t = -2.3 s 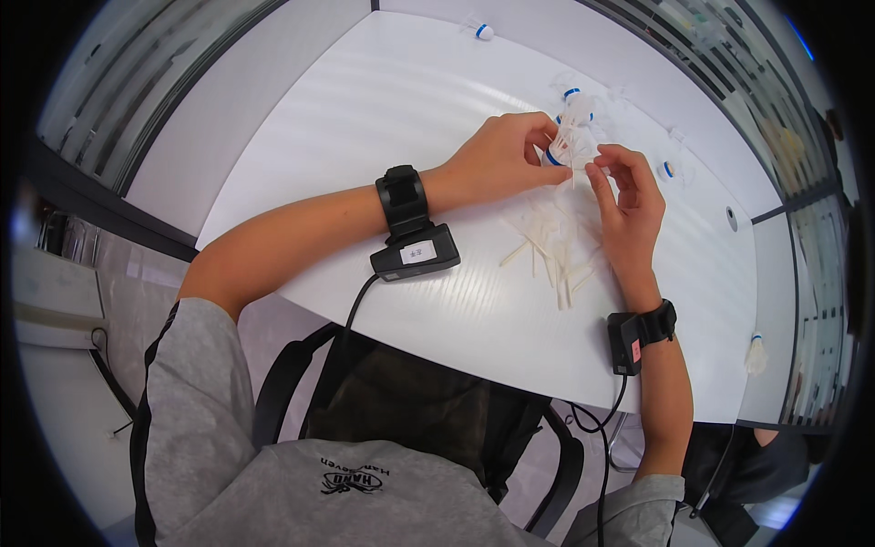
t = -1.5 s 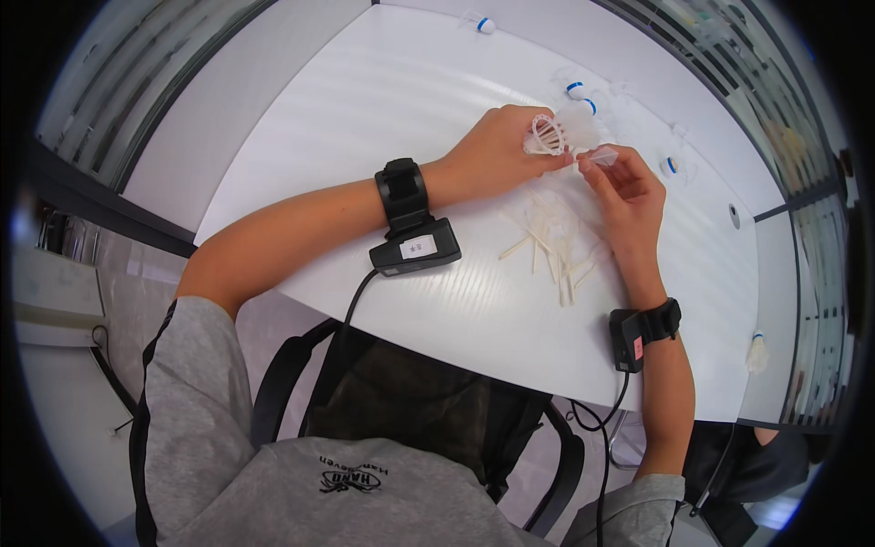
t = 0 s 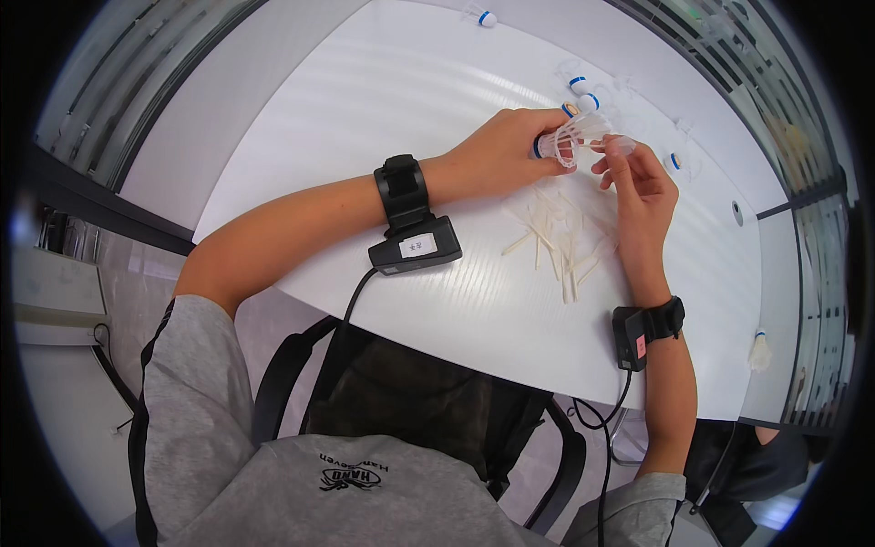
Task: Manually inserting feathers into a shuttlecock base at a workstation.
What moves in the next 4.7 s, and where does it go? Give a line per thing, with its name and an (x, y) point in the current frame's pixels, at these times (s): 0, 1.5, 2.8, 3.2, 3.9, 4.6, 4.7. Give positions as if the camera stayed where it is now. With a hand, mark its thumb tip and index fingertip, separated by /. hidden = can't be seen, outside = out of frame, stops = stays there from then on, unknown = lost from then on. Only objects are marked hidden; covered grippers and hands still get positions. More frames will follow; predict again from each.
white feather: (614, 144) (599, 150) (595, 152) stops
right hand: (613, 148)/(603, 139) (600, 153)/(594, 153) (595, 156)/(590, 152) stops

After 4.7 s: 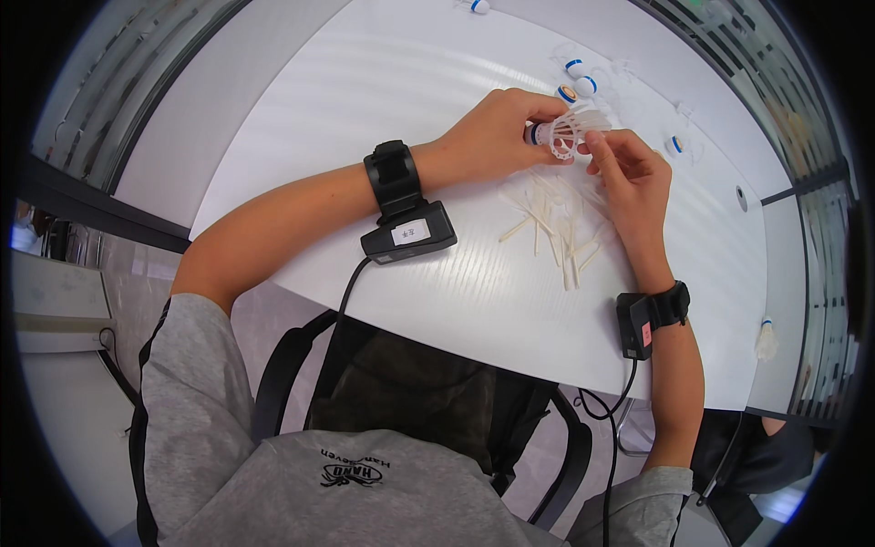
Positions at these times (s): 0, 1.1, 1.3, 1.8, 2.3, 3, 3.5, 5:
partly feathered shuttlecock with blue band: (562, 131) (540, 75) (555, 91) (556, 91) (555, 96) (562, 115) (564, 124) (562, 117)
white feather: hidden hidden hidden hidden hidden (581, 143) (594, 135) (611, 132)
shuttlecock with orange tip: (567, 93) (567, 93) (592, 109) (654, 159) (651, 157) (654, 156) (563, 92) (563, 92)
left hand: (567, 162)/(576, 133) (565, 105)/(545, 100) (567, 122)/(549, 113) (574, 123)/(546, 122) (577, 128)/(550, 122) (569, 143)/(553, 131) (565, 151)/(556, 135) (568, 145)/(560, 134)
right hand: (590, 139)/(584, 139) (608, 138)/(603, 132) (595, 146)/(591, 137) (560, 175)/(561, 154) (565, 169)/(566, 161) (585, 149)/(588, 144) (596, 140)/(598, 133) (612, 132)/(612, 128)

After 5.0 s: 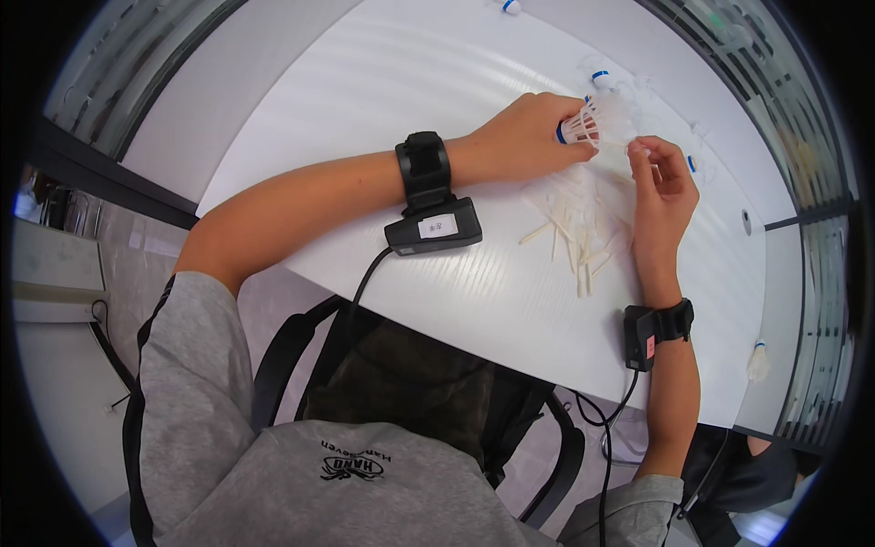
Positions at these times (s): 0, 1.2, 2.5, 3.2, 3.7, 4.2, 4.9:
partly feathered shuttlecock with blue band: (588, 126) (596, 128) (600, 137) (600, 140) (603, 141) (602, 142) (603, 150)
white feather: (633, 146) (634, 141) (659, 144) (652, 144) stops
left hand: (592, 154)/(584, 142) (594, 159)/(598, 139) (602, 167)/(597, 137) (603, 181)/(593, 153) (606, 181)/(588, 154) (601, 178)/(594, 152) (599, 185)/(597, 155)
right hand: (635, 147)/(634, 142) (614, 152)/(611, 145) (646, 144)/(641, 144) (639, 145)/(634, 145) (640, 145)/(636, 144) (638, 147)/(634, 143) (636, 151)/(634, 156)

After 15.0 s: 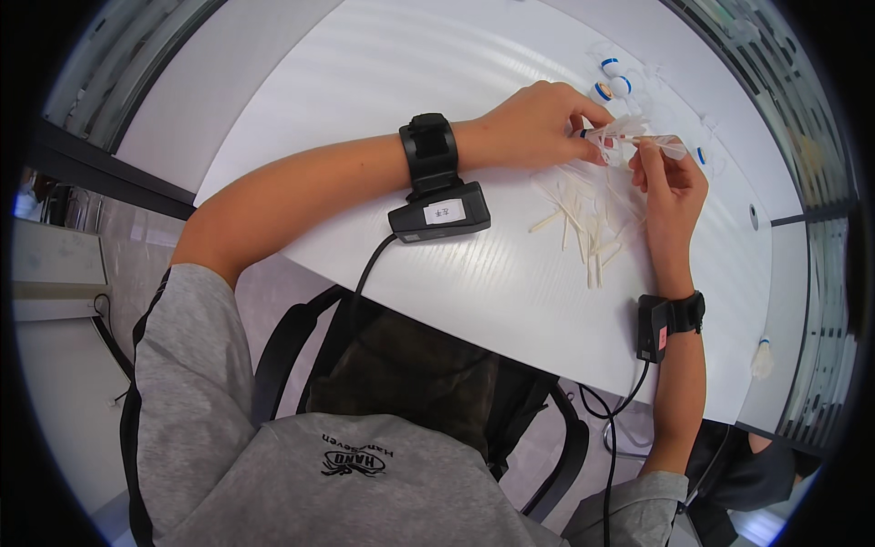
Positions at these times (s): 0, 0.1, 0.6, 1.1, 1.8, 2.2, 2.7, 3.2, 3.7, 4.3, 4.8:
partly feathered shuttlecock with blue band: (614, 137) (615, 138) (614, 141) (614, 140) (614, 138) (615, 138) (614, 136) (613, 137) (614, 137) (616, 141) (611, 108)

